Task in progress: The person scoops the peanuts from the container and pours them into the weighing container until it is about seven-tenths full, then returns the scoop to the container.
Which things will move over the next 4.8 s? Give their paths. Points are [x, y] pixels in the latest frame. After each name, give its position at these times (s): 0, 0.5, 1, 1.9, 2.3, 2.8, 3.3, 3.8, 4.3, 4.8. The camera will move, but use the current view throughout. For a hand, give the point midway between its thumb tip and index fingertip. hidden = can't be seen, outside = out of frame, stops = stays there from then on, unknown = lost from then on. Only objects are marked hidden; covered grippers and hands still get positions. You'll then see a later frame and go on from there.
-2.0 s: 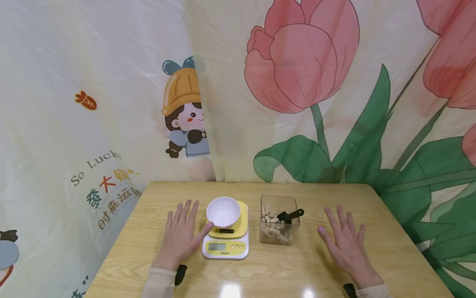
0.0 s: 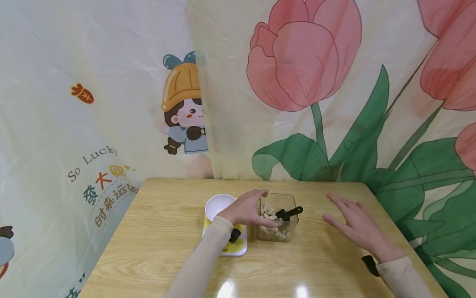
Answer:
left hand: [271, 208] [272, 208] [272, 209] [272, 208] [272, 208] [272, 208] [272, 209] [271, 208] [257, 199] [223, 200]
right hand: [325, 206] [300, 211] [292, 213] [288, 215] [290, 214] [293, 213] [304, 214] stops

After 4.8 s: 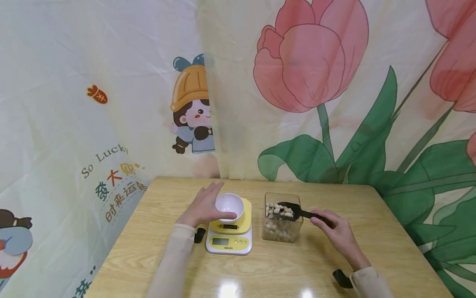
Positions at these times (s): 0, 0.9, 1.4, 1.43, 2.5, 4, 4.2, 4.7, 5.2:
black plastic scoop: [299, 212] [287, 194] [255, 197] [254, 197] [250, 205] [294, 194] [307, 194] [297, 207] [292, 210]
scoopful of peanuts: [283, 210] [271, 193] [241, 199] [240, 199] [226, 211] stops
left hand: [228, 199] [227, 209] stops
right hand: [312, 217] [300, 198] [266, 199] [265, 199] [258, 208] [307, 200] [319, 199] [305, 208] [298, 211]

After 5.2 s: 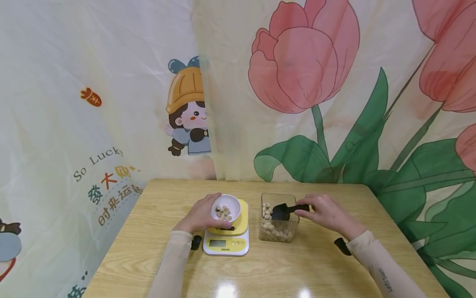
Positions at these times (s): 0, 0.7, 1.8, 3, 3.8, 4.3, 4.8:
scoopful of peanuts: hidden hidden hidden [267, 214] [274, 208] [274, 209] [275, 205]
left hand: [224, 210] [267, 206] [269, 207] [269, 207] [268, 207] [242, 194] [222, 207]
right hand: [294, 211] [294, 213] [285, 209] [293, 213] [303, 214] [303, 214] [304, 210]

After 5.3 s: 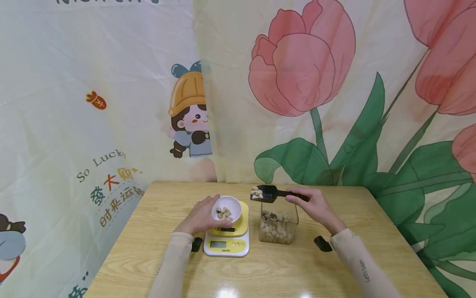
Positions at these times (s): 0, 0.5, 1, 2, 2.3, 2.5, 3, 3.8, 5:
black plastic scoop: [277, 194] [249, 200] [246, 207] [248, 207] [249, 208] [251, 206] [272, 196] [286, 212] [287, 210]
scoopful of peanuts: [257, 194] [231, 203] [231, 212] hidden hidden hidden hidden hidden hidden
left hand: [223, 210] [223, 210] [223, 209] [223, 210] [223, 210] [223, 209] [223, 208] [223, 209] [269, 209]
right hand: [286, 196] [256, 203] [252, 207] [254, 209] [256, 210] [257, 209] [281, 201] [291, 213] [291, 210]

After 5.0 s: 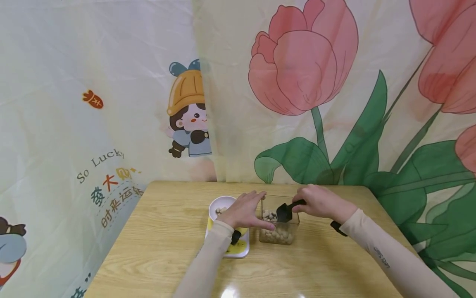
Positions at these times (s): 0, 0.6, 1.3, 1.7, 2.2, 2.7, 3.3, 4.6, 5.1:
scoopful of peanuts: hidden hidden hidden hidden hidden hidden [267, 217] [270, 213] [278, 210]
right hand: [292, 211] [289, 215] [288, 216] [285, 217] [287, 220] [284, 218] [283, 217] [297, 215] [302, 216]

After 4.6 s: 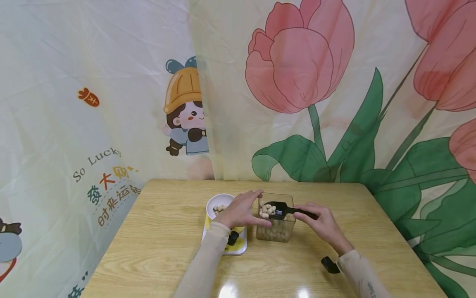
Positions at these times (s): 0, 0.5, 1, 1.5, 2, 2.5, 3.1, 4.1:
black plastic scoop: [286, 210] [291, 210] [293, 211] [292, 210] [292, 210] [292, 198] [262, 191] [247, 203]
scoopful of peanuts: [268, 210] [275, 208] [277, 209] [277, 207] [277, 207] [278, 196] [247, 192] [230, 210]
left hand: [266, 207] [266, 206] [262, 201] [225, 194] [222, 205] stops
right hand: [294, 212] [299, 213] [300, 214] [299, 215] [300, 215] [301, 203] [270, 194] [252, 204]

